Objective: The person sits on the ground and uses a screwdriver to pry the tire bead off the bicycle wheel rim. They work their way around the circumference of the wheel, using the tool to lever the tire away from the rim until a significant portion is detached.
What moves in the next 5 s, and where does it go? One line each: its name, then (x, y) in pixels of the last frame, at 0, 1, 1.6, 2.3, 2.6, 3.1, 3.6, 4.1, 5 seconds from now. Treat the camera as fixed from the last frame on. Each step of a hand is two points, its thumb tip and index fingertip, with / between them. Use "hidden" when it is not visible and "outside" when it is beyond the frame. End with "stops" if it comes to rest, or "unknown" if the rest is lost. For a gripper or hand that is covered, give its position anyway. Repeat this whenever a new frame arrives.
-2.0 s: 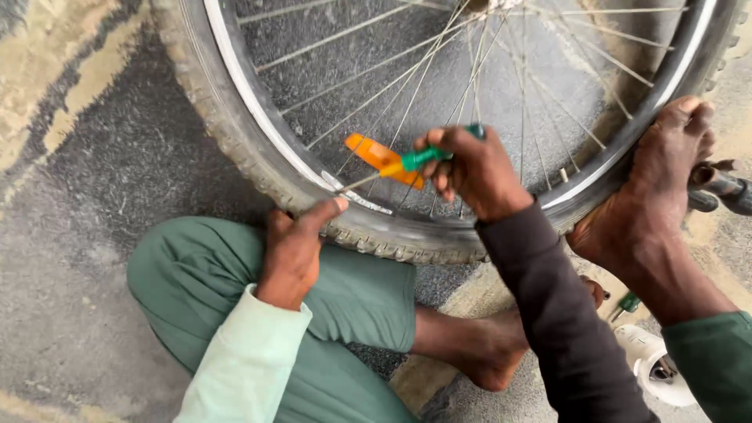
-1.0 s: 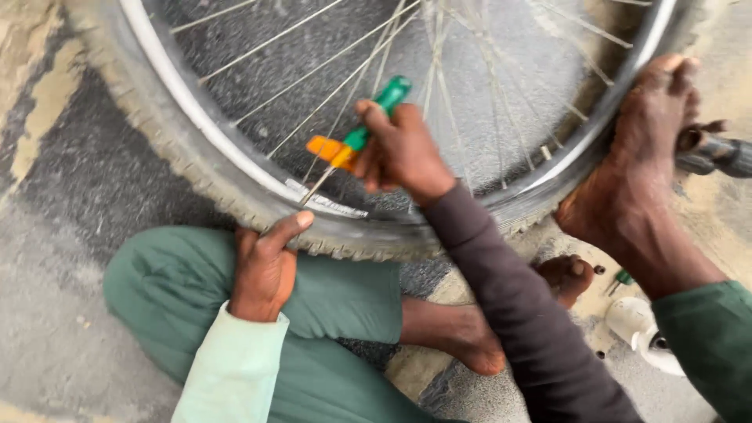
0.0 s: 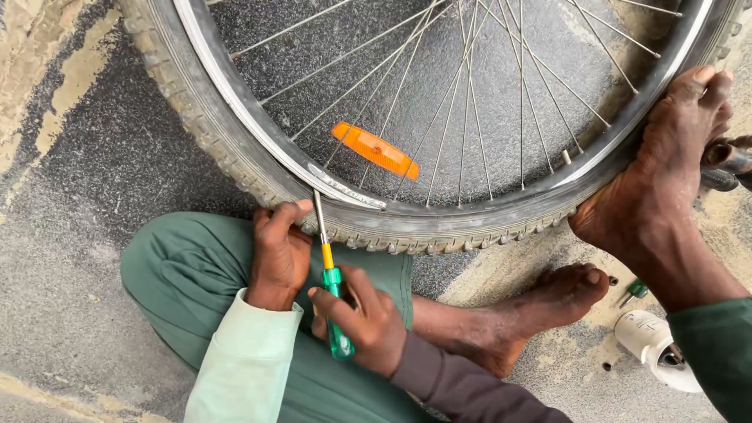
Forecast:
green-handled screwdriver with yellow collar: (331, 277) (433, 185) (395, 138) (350, 278) (394, 257) (402, 227) (467, 141) (419, 158) (378, 267)
bicycle wheel with tire and orange reflector: (452, 29) (447, 23) (446, 23) (447, 29) (445, 24) (452, 13) (453, 10) (454, 9) (461, 15)
left hand: (301, 205)/(293, 183) (312, 201)/(302, 173) (323, 205)/(305, 168) (323, 202)/(304, 172) (321, 203)/(305, 175) (325, 203)/(314, 179) (323, 203)/(315, 181) (324, 205)/(314, 181) (323, 206)/(310, 178)
right hand: (320, 313)/(316, 291) (459, 162)/(438, 178) (403, 100)/(390, 126) (337, 310)/(328, 285) (379, 270)/(375, 258) (413, 219)/(417, 222) (497, 110)/(479, 120) (439, 121)/(433, 134) (345, 267)/(365, 264)

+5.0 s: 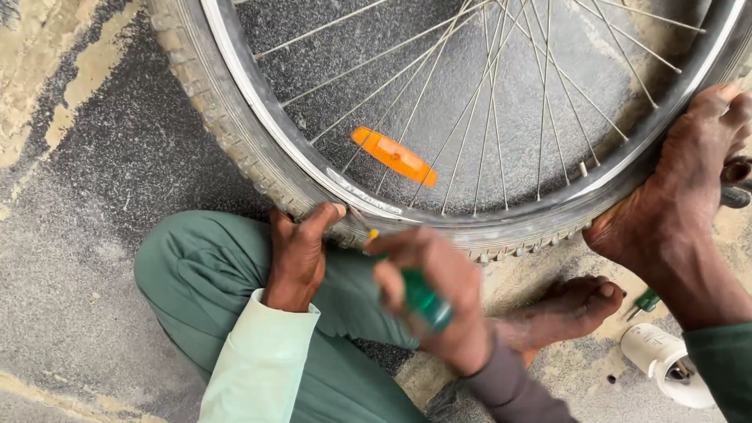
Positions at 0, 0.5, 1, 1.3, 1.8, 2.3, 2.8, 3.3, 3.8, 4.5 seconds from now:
green-handled screwdriver with yellow collar: (403, 273) (382, 289) (463, 260) (451, 241) (451, 249) (544, 149) (460, 159) (418, 324) (498, 198) (411, 148)
bicycle wheel with tire and orange reflector: (488, 29) (473, 36) (474, 30) (470, 32) (481, 22) (476, 11) (476, 19) (488, 20) stops
left hand: (338, 209)/(325, 180) (338, 207)/(322, 176) (340, 207)/(324, 176) (339, 209)/(324, 176) (342, 208)/(330, 181) (371, 221)/(342, 194) (387, 229)/(366, 199) (383, 229)/(372, 204) (387, 231)/(374, 206) (388, 237)/(379, 221)
right hand: (371, 271)/(390, 269) (368, 330)/(385, 320) (397, 275)/(410, 222) (415, 263)/(412, 218) (413, 282)/(410, 234) (665, 55)/(597, 133) (735, 84)/(663, 136) (751, 86)/(654, 114) (731, 102)/(662, 121) outside/(677, 117)

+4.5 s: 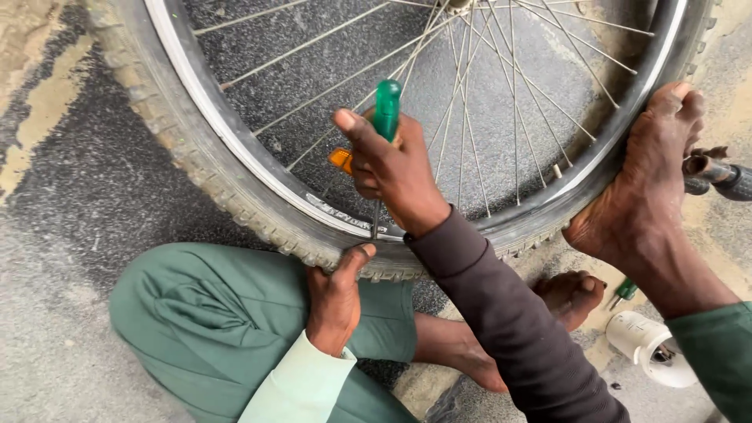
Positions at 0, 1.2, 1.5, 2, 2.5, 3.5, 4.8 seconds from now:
green-handled screwdriver with yellow collar: (382, 159) (388, 335) (429, 310) (472, 281) (490, 184) (513, 235) (662, 182)
left hand: (365, 250)/(356, 233) (360, 241)/(353, 222) (354, 233)/(338, 208) (332, 214)/(348, 198) (336, 218)/(343, 201) (436, 320)/(380, 286) (425, 270)/(428, 236)
right hand: (690, 81)/(625, 117) (695, 87)/(612, 97) (669, 124)/(628, 149) (511, 275)/(492, 290) (490, 135)/(493, 169) (461, 241)/(463, 189) (619, 184)/(638, 184)

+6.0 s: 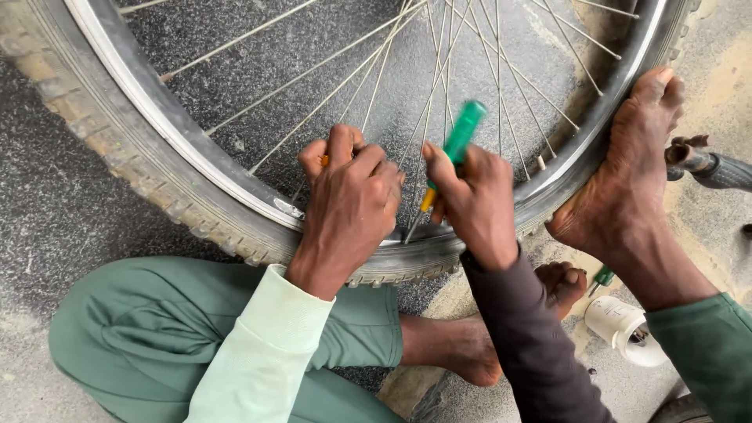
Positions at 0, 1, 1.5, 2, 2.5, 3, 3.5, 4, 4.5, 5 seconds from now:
green-handled screwdriver with yellow collar: (443, 173) (430, 343) (541, 295) (572, 181) (531, 134) (554, 180) (539, 271) (518, 287) (541, 255) (610, 202)
bicycle wheel with tire and orange reflector: (411, 29) (402, 45) (413, 42) (427, 7) outside outside outside outside outside outside
left hand: (402, 178)/(393, 178) (405, 177)/(394, 179) (404, 262)/(401, 214) (440, 275)/(415, 220) (429, 290)/(439, 222) (418, 247)/(447, 222) (414, 249)/(452, 219) (438, 242)/(440, 196) (435, 200)/(433, 188) (431, 232)/(423, 189)
right hand: (673, 73)/(619, 102) (661, 73)/(601, 90) (679, 86)/(632, 104) (570, 183)/(648, 104) (524, 126)/(530, 120) (537, 180)/(544, 173) (540, 280)/(539, 273) (551, 307)/(563, 275) (569, 256)/(552, 246) (608, 166)/(663, 167)

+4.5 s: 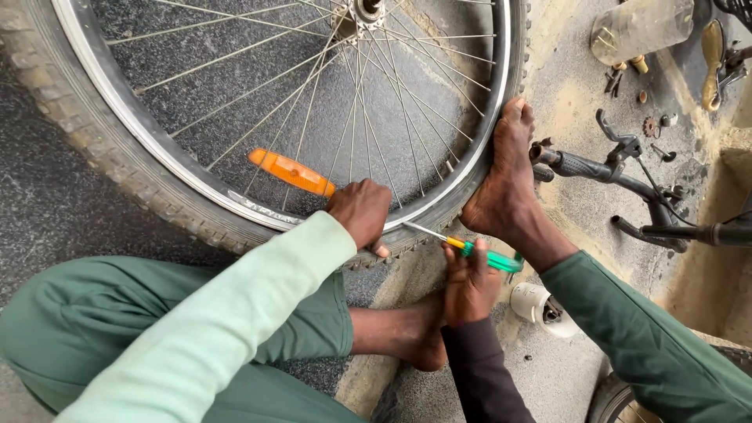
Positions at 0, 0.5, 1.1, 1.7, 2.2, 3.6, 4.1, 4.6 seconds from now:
green-handled screwdriver with yellow collar: (465, 248) (469, 168) (439, 152) (448, 256) (462, 217) (549, 422) (436, 294) (429, 298)
bicycle wheel with tire and orange reflector: (353, 29) (352, 31) (351, 18) (358, 11) outside (315, 21) (354, 25) (351, 9)
left hand: (374, 223)/(370, 214) (376, 249)/(362, 217) (376, 248)/(357, 214) (378, 245)/(357, 206) (366, 192)/(362, 185) (321, 186)/(321, 181) (320, 253)/(323, 218) (312, 263)/(326, 205)
right hand: (483, 242)/(472, 240) (458, 146)/(486, 139) (433, 152)/(441, 151) (442, 248)/(445, 239) (478, 216)/(464, 220) (608, 407)/(564, 412) (430, 266)/(413, 275) (425, 290)/(414, 276)

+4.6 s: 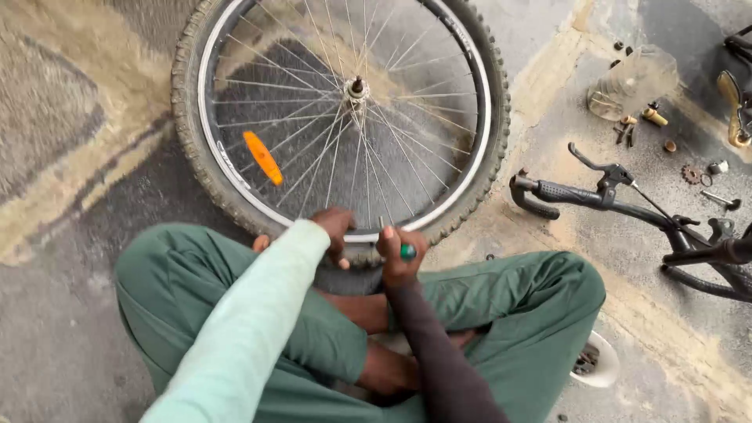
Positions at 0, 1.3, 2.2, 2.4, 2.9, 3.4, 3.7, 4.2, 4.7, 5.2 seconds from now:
green-handled screwdriver with yellow collar: (402, 248) (533, 259) (406, 243) (399, 245) (378, 269) (376, 263) (372, 238) (366, 191) (380, 207) (378, 257)
bicycle wheel with tire and orange reflector: (353, 99) (357, 103) (334, 95) (330, 95) (330, 89) (331, 91) (333, 93) (332, 93) (329, 93) (334, 89)
left hand: (340, 265)/(352, 224) (359, 270)/(373, 213) (362, 261)/(359, 226) (358, 256)/(349, 245) (357, 255)/(354, 226) (357, 255)/(353, 226) (360, 257)/(355, 233) (362, 259)/(361, 226) (355, 232)/(346, 205) (349, 254)/(351, 218)
right hand: (391, 232)/(393, 237) (517, 231)/(520, 235) (413, 254)/(423, 241) (413, 260)/(424, 247) (386, 300)/(380, 273) (371, 285)/(367, 253) (346, 194)/(364, 177) (329, 147)/(350, 143) (370, 186)/(387, 175) (383, 286)/(382, 252)

